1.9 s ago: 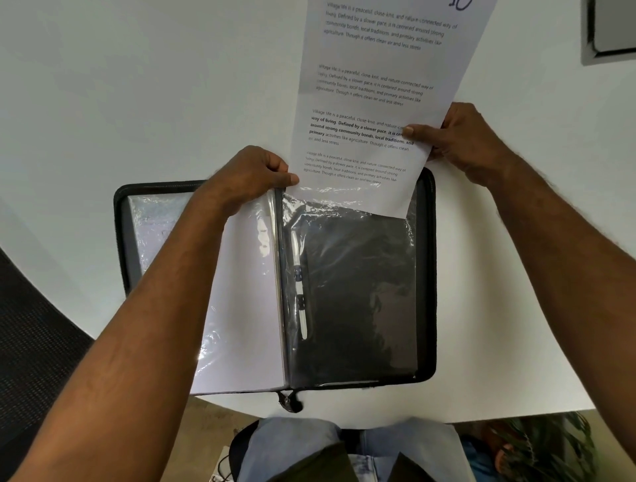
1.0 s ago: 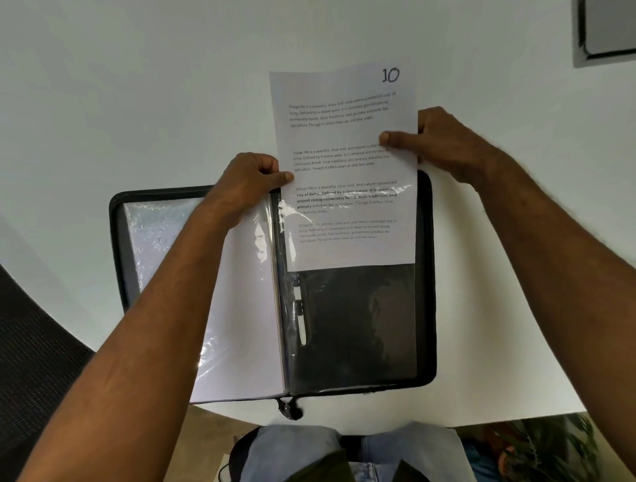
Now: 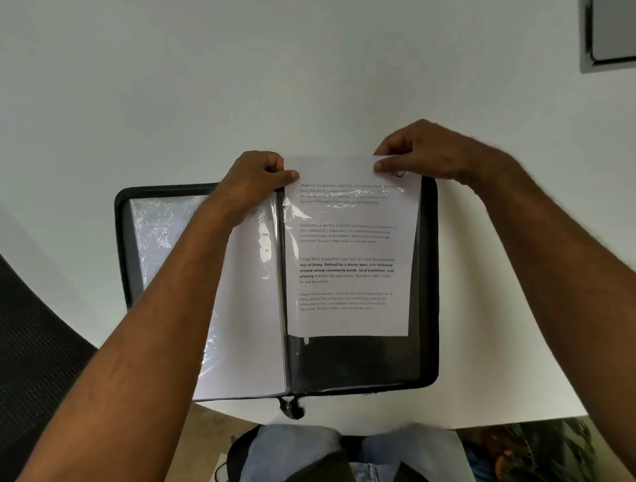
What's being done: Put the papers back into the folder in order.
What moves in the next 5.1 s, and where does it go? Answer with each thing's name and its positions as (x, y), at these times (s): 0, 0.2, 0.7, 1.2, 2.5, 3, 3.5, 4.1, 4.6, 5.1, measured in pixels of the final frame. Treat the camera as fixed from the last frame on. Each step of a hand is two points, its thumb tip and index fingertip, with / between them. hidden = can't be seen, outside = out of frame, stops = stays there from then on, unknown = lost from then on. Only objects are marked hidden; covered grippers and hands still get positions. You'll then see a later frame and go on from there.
printed sheet numbered 10: (350, 246) (352, 256) (350, 289) (351, 292) (358, 269) (358, 269) (358, 269) hidden hidden hidden
navy zip folder with plastic sleeves: (281, 288) (281, 288) (281, 288) (281, 288) (283, 301) (282, 322) (280, 316) (278, 313) (277, 307) (277, 303)
left hand: (296, 175)/(278, 186) (301, 186)/(282, 194) (299, 184)/(295, 188) (307, 188)/(294, 184) (152, 338)/(157, 330) (225, 358)/(232, 344) (377, 332)/(377, 338) (361, 356)/(362, 343) (177, 365)/(173, 354) (160, 362)/(128, 350)
right hand: (376, 169)/(374, 168) (367, 166)/(357, 163) (362, 193)/(355, 204) (359, 210)/(357, 205) (374, 361)/(399, 328) (384, 351)/(403, 317) (402, 348)/(404, 318) (404, 379)/(404, 337) (395, 386)/(404, 342) (381, 388)/(402, 341)

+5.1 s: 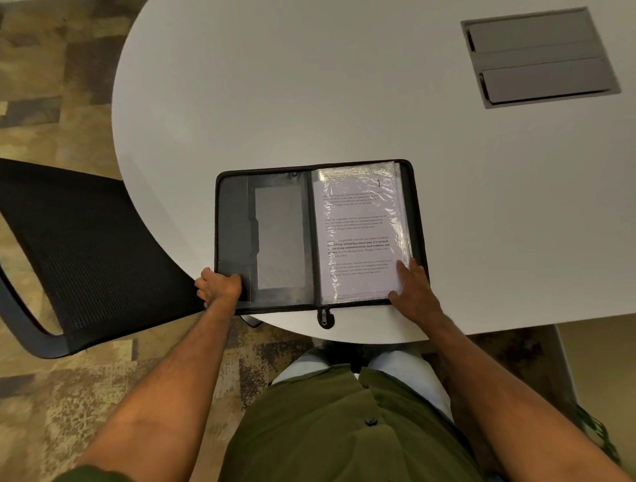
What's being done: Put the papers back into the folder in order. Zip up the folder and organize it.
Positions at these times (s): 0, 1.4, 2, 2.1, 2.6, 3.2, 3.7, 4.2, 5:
navy zip folder with plastic sleeves: (316, 237) (349, 231) (379, 220) (379, 224) (370, 228) (374, 229) stops
left hand: (235, 280)/(212, 275) (298, 222)/(304, 223) (365, 270)/(359, 258) (355, 279)/(350, 264) (349, 296)/(346, 275) (318, 307)/(317, 297) (320, 322)/(320, 322) (320, 319)/(321, 321) (316, 318)/(319, 320)
right hand: (390, 295)/(402, 263) (364, 251)/(364, 243) (434, 241)/(430, 235) (436, 252)/(436, 241) (415, 288)/(427, 265) (374, 301)/(373, 297) (328, 325)/(331, 316) (326, 320)/(327, 327) (321, 319)/(324, 322)

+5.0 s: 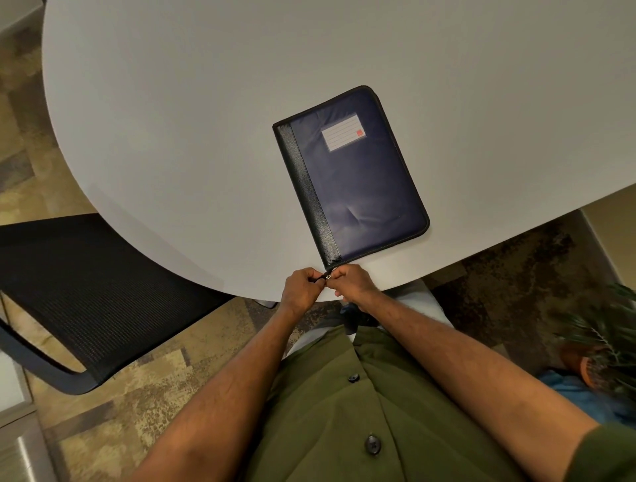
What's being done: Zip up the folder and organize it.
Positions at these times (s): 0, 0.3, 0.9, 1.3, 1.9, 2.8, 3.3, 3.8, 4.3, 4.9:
left hand: (320, 283)/(324, 284) (322, 284)/(324, 285) (320, 275)/(319, 279) (322, 275)/(318, 279) (322, 272)/(319, 274) (330, 199)/(306, 197) stops
right hand: (325, 282)/(329, 284) (325, 280)/(329, 285) (346, 264)/(351, 270) (390, 249)/(393, 254) (437, 223)/(440, 230) (435, 216)/(436, 214) (421, 169)/(423, 170) (426, 212)/(421, 197) (426, 208)/(424, 203) (426, 184)/(425, 186)

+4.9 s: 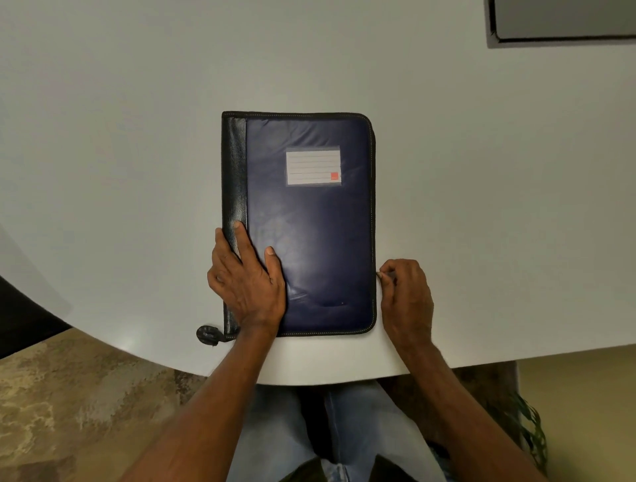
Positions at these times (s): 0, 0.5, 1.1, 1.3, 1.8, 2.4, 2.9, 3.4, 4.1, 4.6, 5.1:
navy zip folder with plastic sleeves: (299, 223) (298, 228) (299, 229) (296, 226) (298, 225) (295, 224) (294, 220) (294, 220) (299, 221) (296, 140) (293, 142)
left hand: (263, 251)/(233, 230) (263, 252)/(234, 233) (265, 253)/(237, 232) (264, 255)/(238, 232) (266, 255)/(239, 232) (270, 256)/(243, 231) (268, 256)/(242, 231) (268, 255)/(240, 229) (252, 231)/(225, 221) (247, 154)/(220, 143) (244, 171)/(212, 148)
right hand: (389, 273)/(387, 274) (386, 189)/(386, 189) (369, 114)/(367, 112) (360, 106)/(357, 108) (364, 107)/(359, 107) (271, 101)/(267, 103) (231, 98)/(227, 103) (293, 129)/(288, 104) (356, 225)/(372, 213) (352, 142)/(370, 132) (347, 152)/(378, 136)

